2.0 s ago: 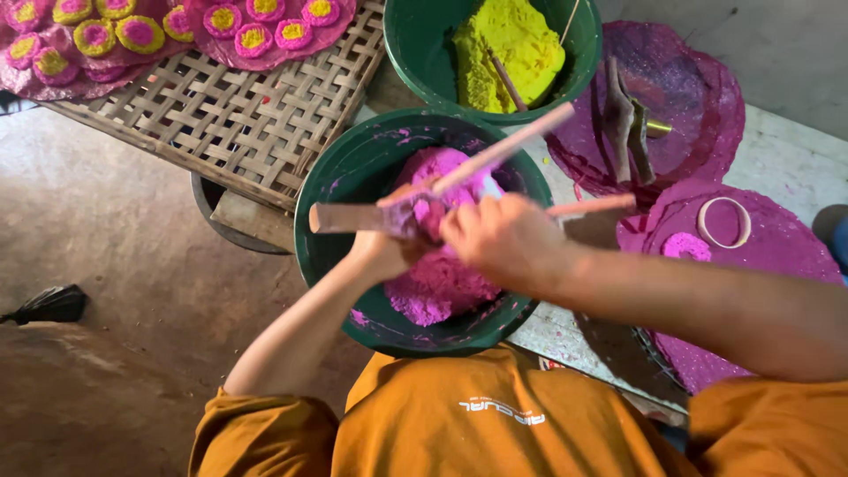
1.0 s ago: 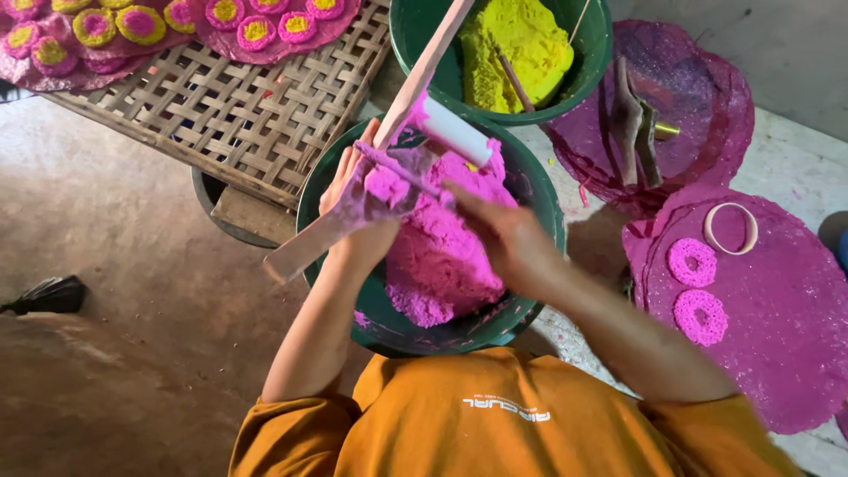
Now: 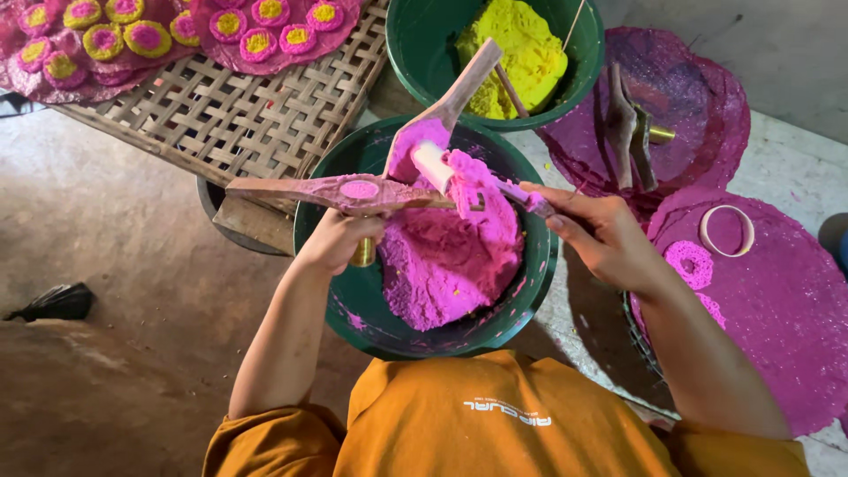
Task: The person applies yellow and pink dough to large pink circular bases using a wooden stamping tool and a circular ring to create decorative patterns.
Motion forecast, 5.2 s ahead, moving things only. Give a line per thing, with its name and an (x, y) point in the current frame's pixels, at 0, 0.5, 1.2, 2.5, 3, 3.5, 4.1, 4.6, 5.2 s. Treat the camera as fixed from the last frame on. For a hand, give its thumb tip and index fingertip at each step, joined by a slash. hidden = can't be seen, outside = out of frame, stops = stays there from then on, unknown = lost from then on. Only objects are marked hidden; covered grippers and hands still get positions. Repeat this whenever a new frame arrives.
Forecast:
wooden dough press with brass barrel: (371, 186) (336, 178) (414, 224) (707, 394) (847, 397) outside outside outside outside
pink-stained wooden spatula: (527, 199) (486, 241) (581, 238) (429, 236) stops
thin pale ring mold: (726, 232) (726, 232) (726, 232) (726, 232) (726, 232) (726, 232) (724, 275) (721, 274) (747, 283)
round magenta mat with pink dough rings: (745, 311) (745, 311) (745, 311) (745, 311) (745, 311) (762, 310) (842, 303) stops
left hand: (383, 226)/(393, 205) (374, 224)/(372, 194) (438, 244)/(434, 188) (707, 429)/(710, 404) (827, 427)/(844, 391) (671, 210)/(662, 195) (694, 313)/(706, 264) (696, 308)/(709, 248) (741, 287)/(722, 219)
right hand: (545, 222)/(524, 190) (506, 257)/(487, 228) (483, 251)/(475, 234) (808, 474)/outside outside/(823, 422) outside outside outside outside

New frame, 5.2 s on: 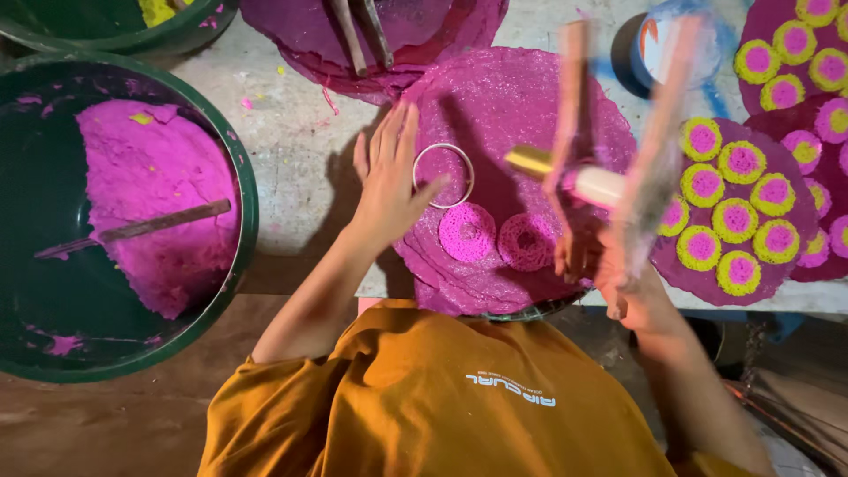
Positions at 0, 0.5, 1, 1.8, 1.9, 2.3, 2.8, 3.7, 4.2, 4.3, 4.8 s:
wooden dough press with brass barrel: (603, 186) (529, 173) (483, 131) (481, 131) (478, 137) (551, 113) (641, 115) (672, 138) (669, 144) (664, 144) (644, 140)
thin pale ring mold: (443, 175) (449, 169) (449, 169) (449, 169) (449, 169) (449, 169) (446, 164) (442, 162) (445, 163) (443, 160) (470, 113)
left hand: (455, 177)/(414, 105) (411, 117)/(426, 70) (353, 56)/(377, 34) (363, 29)/(383, 30) (368, 42)/(392, 44) (426, 59)/(472, 41) (445, 209)/(456, 119) (448, 206)/(456, 139) (443, 206)/(443, 117) (450, 195)/(447, 104) (478, 123)/(477, 57)
right hand: (625, 276)/(566, 224) (611, 196)/(563, 241) (558, 155)/(549, 215) (530, 164)/(524, 201) (533, 169)/(534, 217) (600, 148)/(585, 191) (699, 181)/(599, 178) (723, 209)/(624, 197) (716, 213)/(617, 194) (716, 212)/(617, 200) (696, 204)/(600, 192)

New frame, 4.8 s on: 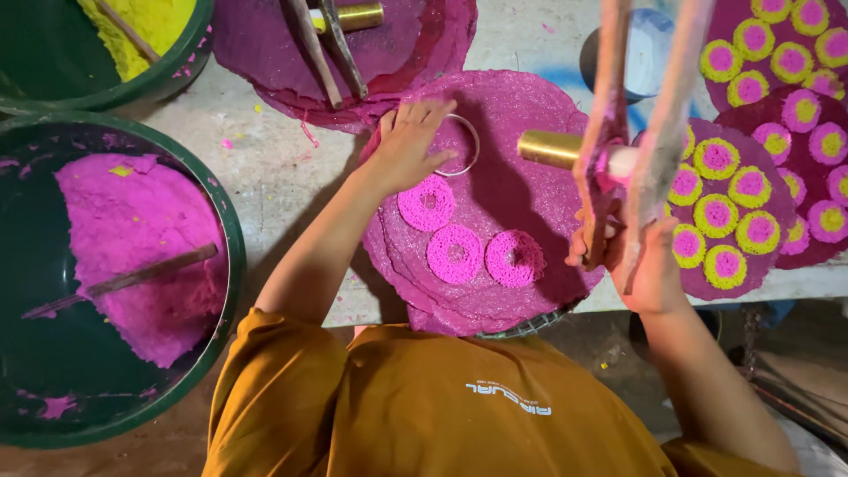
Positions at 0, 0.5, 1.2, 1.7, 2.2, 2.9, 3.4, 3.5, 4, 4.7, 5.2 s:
wooden dough press with brass barrel: (623, 162) (493, 125) (457, 101) (475, 123) (623, 168) (698, 227) (496, 471) outside outside outside outside
pink-stained wooden spatula: (126, 280) (126, 280) (126, 280) (126, 280) (126, 280) (126, 280) (126, 280) (126, 280) (126, 280) (138, 280) (182, 223)
thin pale ring mold: (449, 144) (436, 150) (436, 150) (436, 150) (437, 153) (479, 203) (470, 214) stops
left hand: (458, 151)/(450, 88) (353, 32)/(390, 38) (349, 28)/(367, 33) (376, 59)/(397, 58) (450, 188)/(418, 109) (467, 238)/(466, 213) (496, 441)/(528, 397) (475, 463)/(507, 427) outside outside outside
right hand: (680, 225)/(586, 214) (542, 131)/(548, 195) (497, 112)/(519, 148) (529, 133)/(549, 178) (675, 224)/(598, 230) (730, 296)/(644, 275) outside/(577, 422) outside/(548, 434) outside (64, 325)/(41, 307) (59, 306)/(21, 305)

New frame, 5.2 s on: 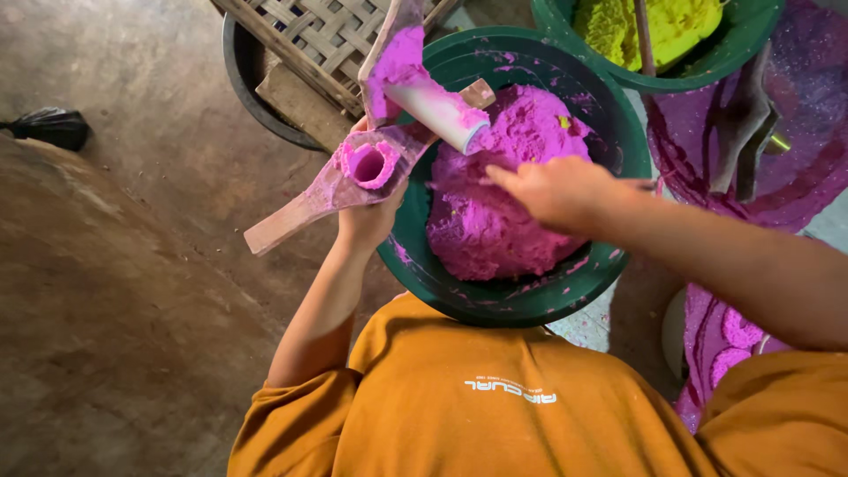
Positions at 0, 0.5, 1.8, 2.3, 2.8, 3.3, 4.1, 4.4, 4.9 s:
wooden dough press with brass barrel: (374, 143) (372, 131) (499, 176) (489, 166) (445, 109) (444, 92) (723, 330) (715, 426) outside
pink-stained wooden spatula: (556, 183) (499, 255) (650, 212) (634, 214) (496, 153) (486, 175) (461, 218) (452, 232) (452, 232)
left hand: (406, 170)/(379, 121) (401, 156)/(375, 107) (516, 199)/(525, 137) (500, 194)/(506, 122) (463, 121)/(444, 82) (464, 99)/(432, 40) (635, 345)/(664, 312) (671, 411)/(683, 381) outside
right hand: (536, 199)/(503, 175) (542, 282)/(502, 246) (560, 218)/(565, 207) (554, 209)/(558, 197) (544, 193)/(531, 133) (522, 195)/(518, 154) (845, 402)/outside outside outside

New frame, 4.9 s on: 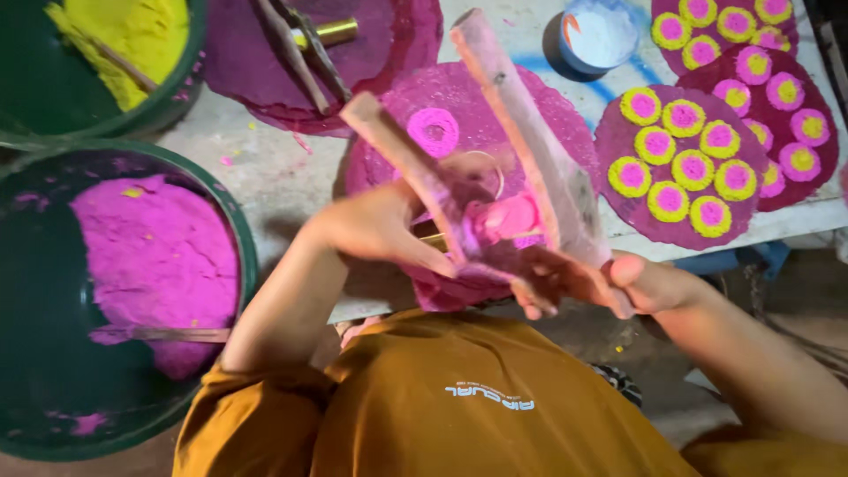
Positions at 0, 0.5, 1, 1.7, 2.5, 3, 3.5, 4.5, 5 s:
wooden dough press with brass barrel: (510, 219) (588, 167) (572, 128) (547, 127) (551, 126) (578, 97) (710, 184) (681, 183) (674, 197)
thin pale ring mold: (476, 178) (476, 178) (476, 178) (476, 178) (476, 178) (476, 178) (507, 161) (528, 197) (528, 197)
left hand: (441, 249)/(479, 169) (468, 123)/(502, 68) (460, 61)/(487, 34) (451, 58)/(464, 38) (460, 42)/(482, 33) (490, 133)/(479, 92) (521, 193)/(517, 109) (398, 238)/(381, 210) (414, 104)/(405, 61)
right hand: (618, 272)/(511, 278) (682, 198)/(606, 228) (647, 141)/(598, 175) (608, 152)/(592, 199) (604, 153)/(591, 193) (629, 152)/(583, 139) (729, 263)/(676, 204) (641, 246)/(650, 261) (644, 260)/(631, 259)

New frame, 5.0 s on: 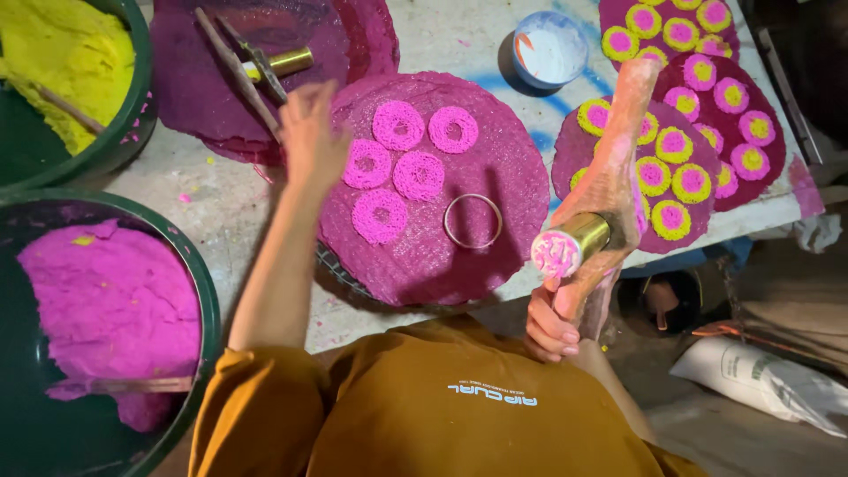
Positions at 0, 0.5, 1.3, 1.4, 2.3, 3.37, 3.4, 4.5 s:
wooden dough press with brass barrel: (596, 225) (506, 224) (525, 236) (569, 234) (627, 181) (422, 229) (426, 227) (458, 195)
thin pale ring mold: (473, 221) (473, 221) (473, 221) (473, 221) (430, 258) (425, 245) stops
left hand: (353, 132)/(340, 90) (485, 290)/(482, 261) (470, 292)/(463, 271) (467, 297)/(458, 281) (425, 300)/(428, 288) (271, 218)/(297, 215) (277, 216)/(301, 213) (306, 180)/(333, 167)
right hand: (575, 288)/(557, 291) (520, 288)/(509, 300) (507, 313)/(517, 328) (533, 316)/(542, 332) (696, 218)/(579, 246) (479, 211)/(513, 250) (482, 209)/(517, 247) (510, 171)/(521, 213)

